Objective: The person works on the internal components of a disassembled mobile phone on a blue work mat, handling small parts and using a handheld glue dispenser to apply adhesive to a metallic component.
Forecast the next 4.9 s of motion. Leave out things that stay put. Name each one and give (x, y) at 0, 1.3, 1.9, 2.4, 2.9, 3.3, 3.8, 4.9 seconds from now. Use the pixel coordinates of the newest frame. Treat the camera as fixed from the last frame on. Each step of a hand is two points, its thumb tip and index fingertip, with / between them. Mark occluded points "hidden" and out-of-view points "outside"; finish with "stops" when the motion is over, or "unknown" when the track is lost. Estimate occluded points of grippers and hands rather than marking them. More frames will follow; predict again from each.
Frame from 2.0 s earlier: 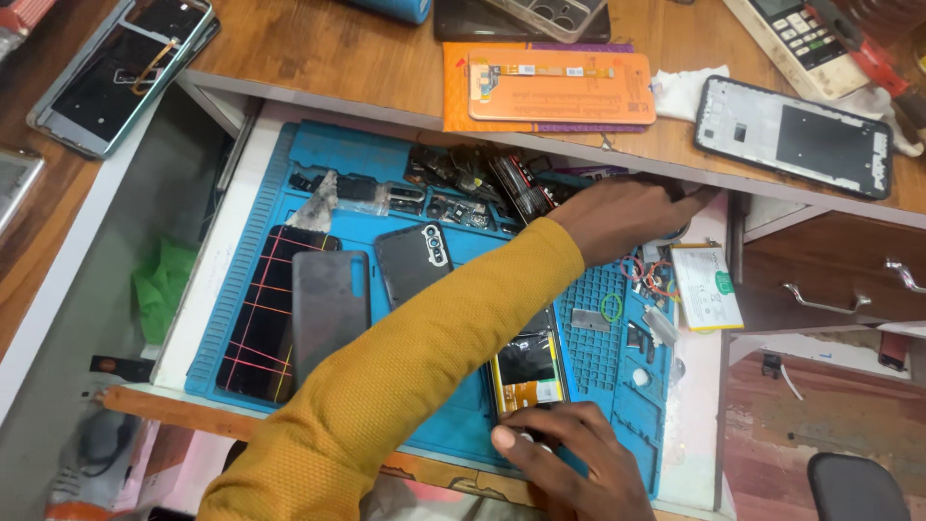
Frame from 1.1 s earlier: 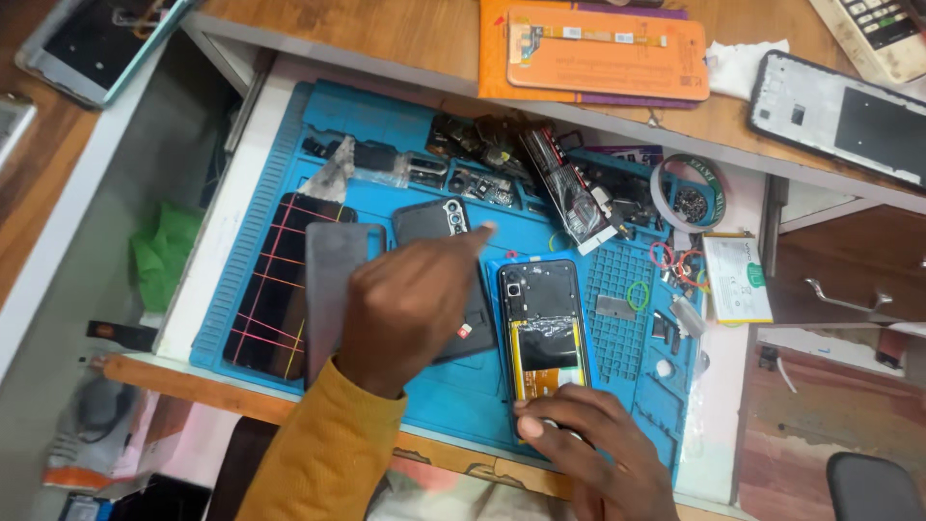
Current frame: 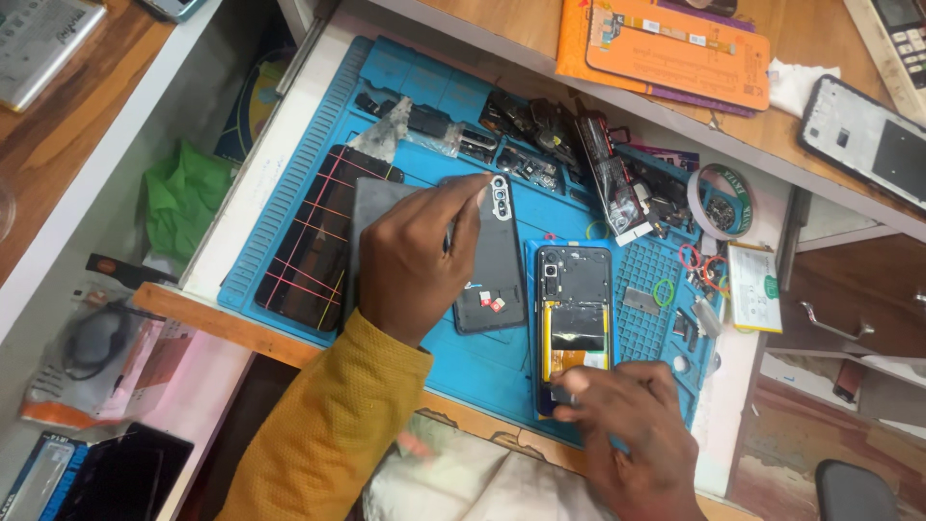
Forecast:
blue-purple phone back cover with black inner side: (486, 255) (486, 255) (486, 255) (456, 230) (460, 228) (487, 227) (478, 230) (478, 230)
translucent gray phone case: (376, 217) (376, 217) (376, 217) (376, 217) (376, 217) (376, 217) (376, 217) (379, 266)
red and black glue tube in its box: (612, 177) (612, 177) (612, 177) (612, 177) (612, 177) (612, 177) (612, 177) (690, 247)
small red and white SIM card: (496, 304) (496, 304) (496, 304) (478, 294) (477, 293) (499, 292) stops
small red and white SIM card: (485, 298) (485, 298) (485, 298) (458, 280) (457, 278) (476, 277) stops
left hand: (475, 199)/(480, 176) (473, 238)/(443, 168) (490, 262)/(460, 152) (448, 222)/(435, 171) (465, 241)/(444, 170) (492, 247)/(474, 192) (411, 222)/(310, 156) (361, 190)/(355, 178)
right hand: (587, 402)/(580, 375) (592, 390)/(629, 302) (586, 382)/(625, 297) (588, 379)/(621, 297) (616, 353)/(622, 299) (656, 336)/(662, 307) (652, 271)/(663, 240) (669, 272)/(700, 250)

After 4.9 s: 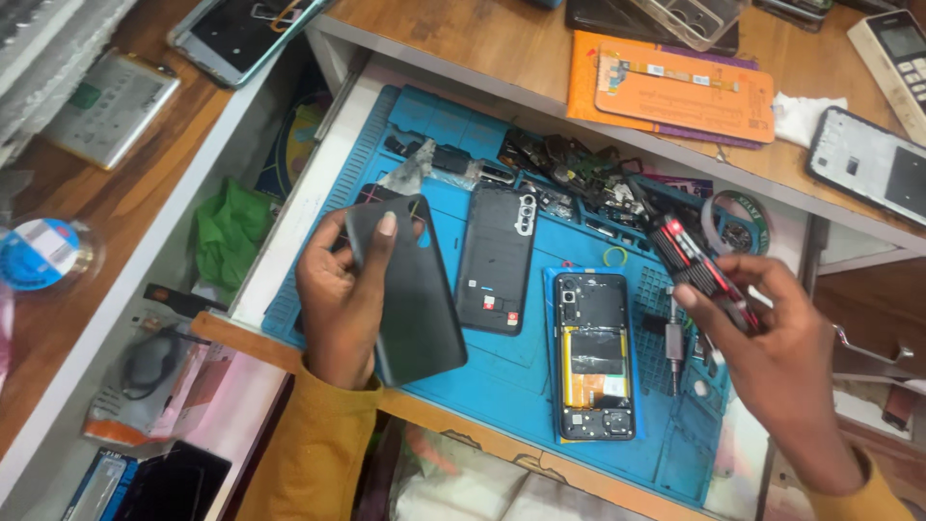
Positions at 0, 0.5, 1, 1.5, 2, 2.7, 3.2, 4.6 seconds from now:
blue-purple phone back cover with black inner side: (496, 259) (496, 259) (496, 259) (504, 241) (534, 225) (557, 221) (619, 377) (616, 384)
red and black glue tube in its box: (700, 269) (686, 228) (674, 243) stops
small red and white SIM card: (512, 318) (512, 318) (512, 318) (519, 310) (512, 298) (524, 237) stops
small red and white SIM card: (488, 302) (488, 302) (488, 302) (486, 297) (480, 275) hidden hidden (458, 265)
left hand: (390, 221)/(385, 209) (419, 235)/(374, 178) (417, 242)/(381, 196) (434, 239)/(420, 204) (467, 255)/(454, 216) (466, 257)/(463, 222) (514, 301)/(523, 251) (519, 317)/(529, 302)
right hand: (683, 294)/(712, 272) (672, 249)/(706, 226) (545, 236)/(570, 225) (514, 215)/(535, 194) (546, 220)/(573, 190) (573, 224)/(615, 204) (634, 327)/(616, 313) (646, 369)/(624, 348)

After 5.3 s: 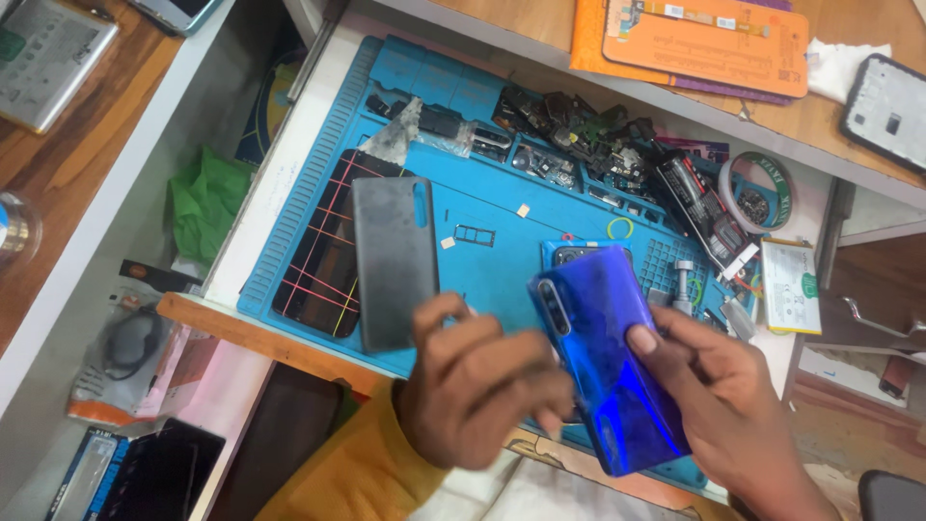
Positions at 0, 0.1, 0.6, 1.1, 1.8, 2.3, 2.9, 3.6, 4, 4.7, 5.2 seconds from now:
blue-purple phone back cover with black inner side: (613, 360) (618, 358) (628, 351) (617, 360) (608, 368) (653, 327) (616, 351) (593, 360) (589, 375) (598, 398) (605, 404)
left hand: (571, 399)/(557, 386) (584, 425)/(583, 407) (582, 369)/(579, 342) (536, 308)/(533, 265) (507, 328)/(530, 323) (608, 422)/(625, 418) (599, 373)/(565, 316) (537, 312)/(536, 258) (531, 310)/(525, 253) (570, 356)/(576, 316) (553, 340)/(574, 323)
right hand: (641, 342)/(613, 320) (653, 332)/(624, 311) (672, 336)/(644, 309) (658, 346)/(631, 322) (646, 353)/(629, 323) (690, 310)/(663, 281) (655, 342)/(634, 308) (608, 390)/(601, 316) (644, 360)/(599, 322) (601, 381)/(601, 331) (605, 381)/(604, 337)

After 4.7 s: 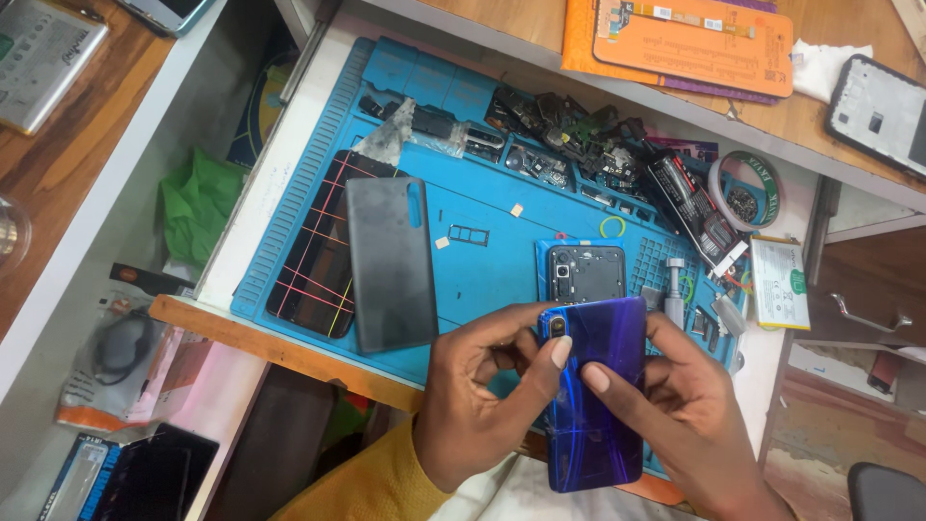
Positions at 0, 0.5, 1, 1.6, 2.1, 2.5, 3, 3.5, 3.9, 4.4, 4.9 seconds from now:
blue-purple phone back cover with black inner side: (593, 395) (600, 402) (613, 429) (622, 423) (633, 421) (639, 424) (639, 417) (642, 425) (618, 415) (626, 409) (630, 403)
left hand: (566, 353)/(571, 314) (548, 338)/(569, 321) (579, 381)/(597, 339) (582, 380)/(595, 344) (579, 382)/(579, 358) (581, 386)/(582, 360) (579, 379)/(581, 352) (582, 390)/(581, 361) (568, 360)/(567, 325) (580, 378)/(572, 337) (580, 385)/(576, 355)
right hand: (596, 378)/(595, 329) (600, 379)/(599, 335) (610, 372)/(623, 349) (607, 375)/(625, 350) (605, 376)/(630, 347) (600, 387)/(628, 354) (605, 377)/(633, 350) (606, 388)/(632, 363) (600, 382)/(610, 338) (606, 380)/(615, 340) (605, 384)/(615, 346)

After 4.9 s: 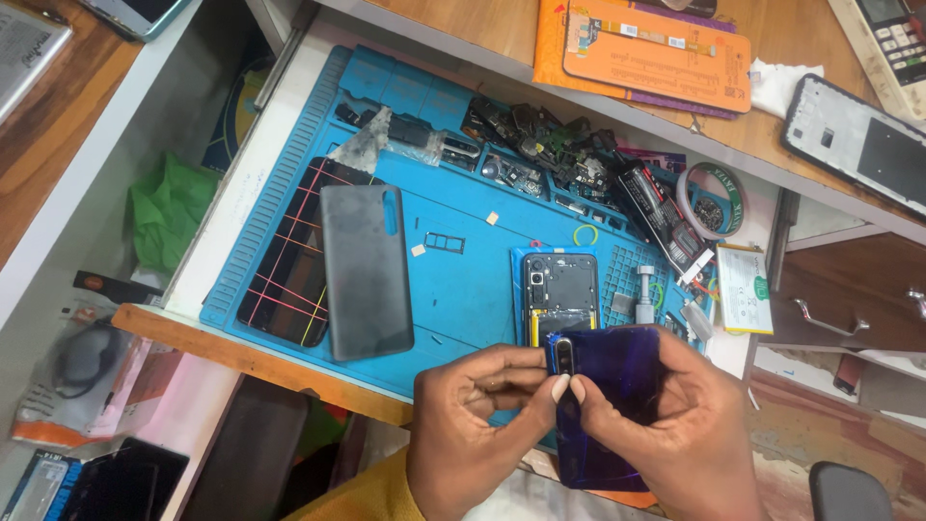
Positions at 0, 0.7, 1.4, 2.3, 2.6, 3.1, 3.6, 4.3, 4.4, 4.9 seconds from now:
blue-purple phone back cover with black inner side: (605, 408) (604, 411) (609, 412) (611, 413) (611, 418) (602, 410) (592, 415) (598, 417) (597, 418) (585, 431)
left hand: (557, 391)/(553, 361) (559, 391)/(554, 363) (562, 392)/(559, 363) (559, 395)/(553, 367) (561, 394)/(556, 368) (545, 363)/(554, 337) (545, 381)/(550, 328) (546, 378)/(541, 333) (546, 376)/(538, 329) (550, 381)/(562, 332)
right hand: (581, 390)/(591, 351) (579, 391)/(593, 354) (576, 389)/(592, 356) (578, 395)/(596, 365) (577, 395)/(601, 370) (598, 378)/(596, 340) (583, 384)/(588, 338) (583, 392)/(590, 355) (583, 392)/(588, 355) (601, 405)/(596, 357)

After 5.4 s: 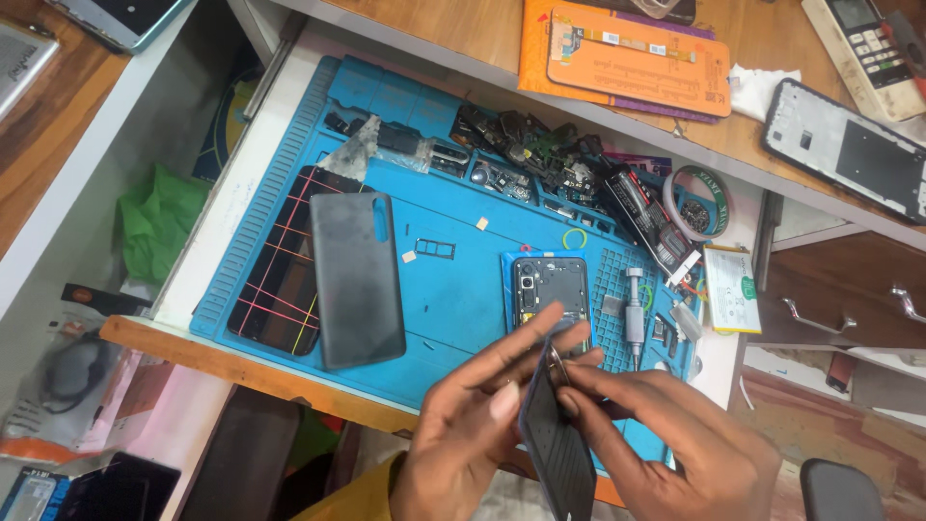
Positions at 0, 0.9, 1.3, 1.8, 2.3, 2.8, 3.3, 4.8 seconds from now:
blue-purple phone back cover with black inner side: (557, 434) (530, 427) (533, 427) (539, 426) (546, 430) (546, 426) (550, 429) (529, 448)
left hand: (522, 396)/(547, 310) (532, 391)/(543, 311) (533, 382)/(543, 311) (537, 377)/(533, 317) (538, 372)/(534, 333) (538, 376)/(545, 344) (553, 396)/(555, 368) (527, 374)/(536, 351)
right hand: (573, 399)/(577, 363) (558, 391)/(565, 347) (564, 378)/(568, 341) (559, 373)/(566, 343) (568, 373)/(575, 344) (572, 370)/(574, 342) (568, 363)/(566, 341) (542, 394)/(559, 386)

